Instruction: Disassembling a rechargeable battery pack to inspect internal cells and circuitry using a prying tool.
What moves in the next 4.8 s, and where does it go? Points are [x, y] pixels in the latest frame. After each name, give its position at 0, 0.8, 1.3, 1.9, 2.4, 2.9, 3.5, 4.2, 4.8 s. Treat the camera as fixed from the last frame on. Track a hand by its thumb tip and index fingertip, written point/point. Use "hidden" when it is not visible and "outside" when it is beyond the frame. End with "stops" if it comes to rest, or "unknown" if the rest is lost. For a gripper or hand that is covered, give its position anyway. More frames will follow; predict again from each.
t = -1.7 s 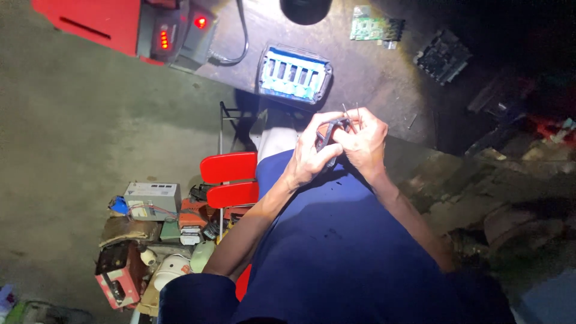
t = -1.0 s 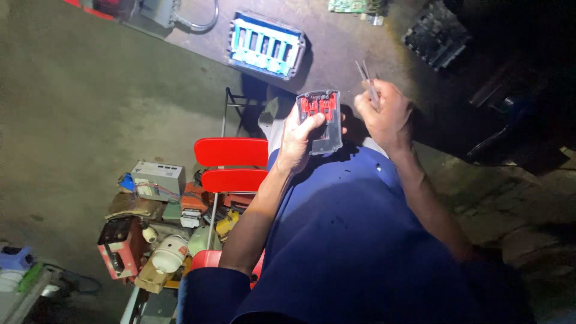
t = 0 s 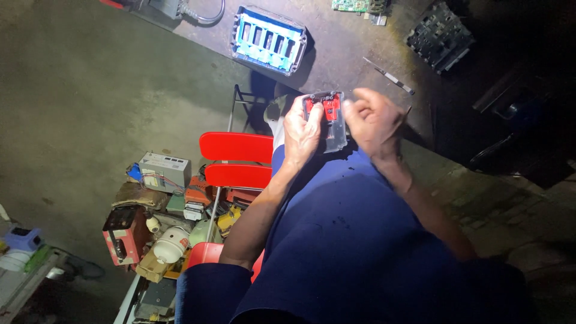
black battery cover with red latches: [326, 121] [325, 107] [324, 102] [315, 111] [315, 115] [315, 119] [325, 109] [325, 126] [322, 126]
black plastic terminal plate: [440, 37] [440, 37] [437, 30] [387, 87] [365, 101] [361, 110] [345, 111] [347, 123] [340, 126]
left hand: [318, 103]/[319, 98] [320, 91]/[320, 81] [321, 102]/[314, 82] [304, 96]/[302, 86] [302, 100]/[303, 92] [302, 106]/[299, 97] [316, 109]/[315, 94] [326, 134]/[314, 107] [331, 143]/[327, 99]
right hand: [349, 101]/[358, 93] [365, 87]/[375, 84] [416, 53]/[463, 8] [370, 117]/[389, 67] [350, 136]/[356, 72] [355, 129]/[344, 98] [338, 130]/[345, 91] [343, 132]/[345, 105] [336, 148]/[339, 107]

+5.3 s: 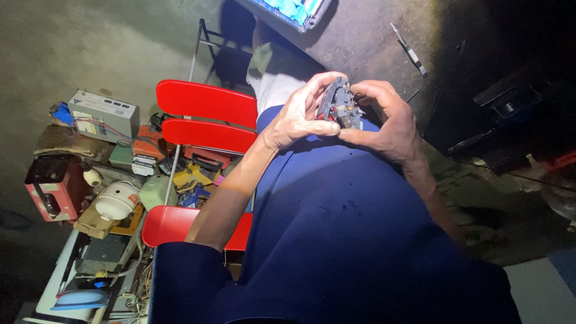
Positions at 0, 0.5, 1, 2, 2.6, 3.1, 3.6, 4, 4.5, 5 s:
black battery cover with red latches: [328, 105] [324, 95] [324, 99] [317, 96] [305, 88] [309, 89] [324, 116] [328, 118] [326, 106] [316, 126]
black plastic terminal plate: [347, 107] [338, 99] [342, 100] [331, 95] [325, 97] [323, 98] [326, 125] [319, 136] [333, 120] [310, 127]
left hand: [341, 133]/[343, 76] [335, 114]/[332, 63] [334, 118]/[335, 63] [333, 111]/[335, 61] [321, 96]/[319, 56] [326, 99]/[313, 60] [335, 138]/[342, 94] [335, 136]/[337, 101] [328, 112]/[326, 93] [304, 107]/[329, 111]
right hand: [339, 138]/[354, 87] [344, 114]/[347, 94] [348, 110]/[351, 92] [336, 113]/[332, 96] [366, 95]/[365, 80] [367, 83]/[370, 69] [338, 121]/[337, 95] [333, 129]/[328, 99] [353, 107]/[348, 89] [330, 154]/[325, 90]

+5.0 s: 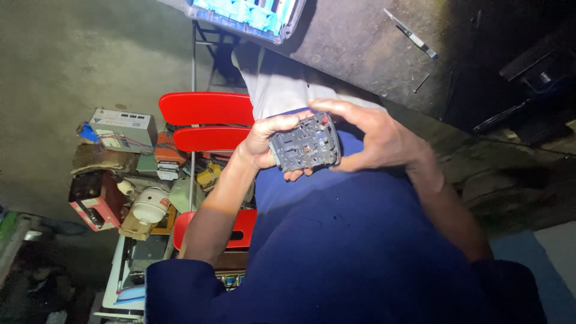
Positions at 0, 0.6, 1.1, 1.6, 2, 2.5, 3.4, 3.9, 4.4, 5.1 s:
black battery cover with red latches: [311, 141] [322, 136] [323, 132] [314, 125] [308, 110] [319, 88] [318, 84] [319, 84] [327, 89] [332, 90]
black plastic terminal plate: [304, 143] [316, 138] [317, 133] [307, 126] [302, 111] [313, 91] [313, 89] [323, 100] [328, 101] [331, 100]
metal tweezers: [410, 33] [410, 33] [410, 33] [410, 33] [410, 31] [415, 29] [374, 88] [363, 102] [351, 104] [344, 93]
left hand: [296, 122]/[325, 121] [318, 150]/[314, 113] [320, 156]/[314, 108] [324, 144]/[303, 104] [319, 131]/[296, 90] [333, 104]/[303, 66] [330, 92]/[301, 66] [308, 91]/[306, 80] [331, 93]/[315, 79] [345, 93]/[316, 80]
right hand: [329, 172]/[315, 103] [327, 163]/[324, 107] [333, 156]/[323, 95] [321, 152]/[322, 94] [425, 54]/[427, 53] [421, 34]/[427, 33] [385, 86]/[380, 80] [367, 110]/[381, 105] [352, 112]/[365, 106] [353, 109]/[360, 105]

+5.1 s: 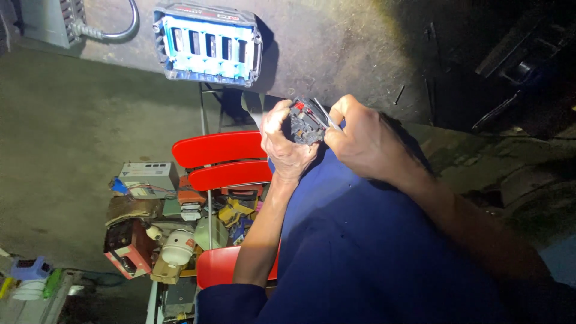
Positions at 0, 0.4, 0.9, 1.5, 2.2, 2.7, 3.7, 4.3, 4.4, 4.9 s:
black battery cover with red latches: [305, 118] [304, 116] [301, 110] [298, 111] [304, 112] [303, 109] [301, 106] [299, 111] [299, 110] [296, 120]
black plastic terminal plate: [306, 127] [307, 125] [307, 119] [304, 119] [308, 119] [309, 116] [307, 114] [306, 118] [308, 117] [293, 124]
metal tweezers: [325, 117] [322, 110] [320, 108] [320, 103] [320, 104] [322, 99] [322, 83] [316, 96] [319, 95] [321, 117]
left hand: [318, 119]/[288, 112] [324, 122]/[292, 113] [315, 127]/[291, 111] [318, 123]/[289, 110] [327, 123]/[292, 107] [327, 121]/[292, 107] [327, 127]/[287, 102] [325, 134]/[288, 105] [325, 133]/[289, 105] [314, 129]/[270, 106]
right hand: [330, 131]/[337, 126] [328, 121]/[330, 122] [326, 124]/[329, 121] [324, 123]/[325, 122] [323, 122]/[322, 116] [326, 124]/[321, 114] [313, 109]/[326, 110] [328, 123]/[325, 110] [328, 123]/[327, 110] [330, 139]/[332, 126]

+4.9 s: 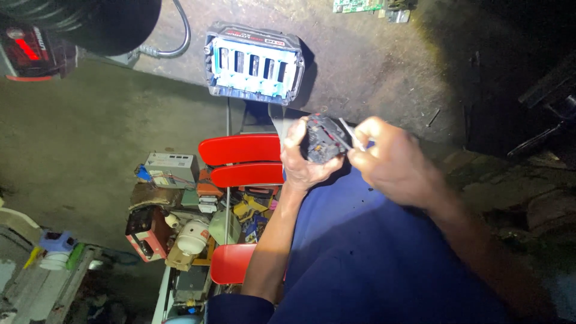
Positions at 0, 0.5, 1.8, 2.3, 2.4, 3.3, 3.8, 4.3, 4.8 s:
black battery cover with red latches: [326, 138] [306, 157] [299, 173] [303, 172] [302, 171] [308, 174] [315, 170] stops
black plastic terminal plate: [322, 141] [302, 159] [296, 177] [307, 180] [306, 180] [312, 182] [321, 178] stops
metal tweezers: [351, 137] [339, 154] [322, 167] [322, 171] [321, 170] [326, 176] [333, 172] [332, 168] [333, 166]
left hand: [343, 147]/[302, 122] [327, 173]/[289, 143] [317, 185]/[283, 162] [325, 187]/[295, 167] [325, 187]/[293, 167] [326, 193]/[300, 172] [329, 193]/[309, 170] stops
right hand: [358, 158]/[361, 145] [344, 170]/[350, 162] [323, 175]/[325, 175] [323, 176]/[327, 176] [322, 177]/[326, 177] [336, 173]/[335, 186] [331, 176]/[340, 176] [332, 173]/[336, 172] [334, 177]/[335, 175]

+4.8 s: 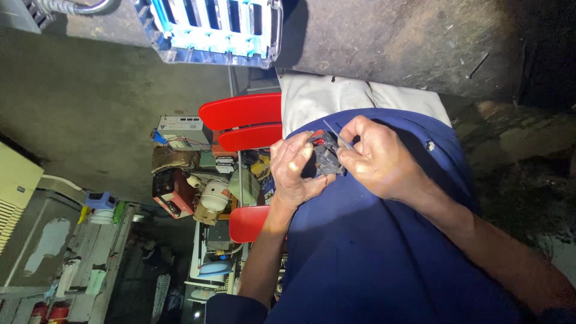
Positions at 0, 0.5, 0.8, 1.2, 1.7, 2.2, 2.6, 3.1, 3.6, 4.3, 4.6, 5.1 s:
metal tweezers: [341, 139] [336, 151] [347, 155] [346, 152] [343, 145] [346, 137] [348, 135] [345, 141] [339, 140] [339, 150] [335, 145] [339, 134]
left hand: [339, 176]/[311, 150] [342, 180]/[322, 155] [339, 179]/[319, 151] [342, 175]/[317, 150] [341, 166]/[318, 148] [341, 170]/[317, 147] [339, 168]/[317, 147] [331, 163]/[312, 144] [333, 167]/[325, 137] [333, 168]/[325, 138] [330, 162]/[321, 132] [337, 162]/[326, 134]
right hand: [343, 153]/[344, 149] [343, 159]/[350, 137] [345, 158]/[358, 154] [344, 158]/[356, 154] [343, 149]/[354, 149] [350, 153]/[349, 145] [351, 151]/[349, 144] [348, 155]/[346, 150] [344, 155]/[341, 152] [335, 156]/[341, 161] [335, 155]/[344, 154] [339, 153]/[348, 153]

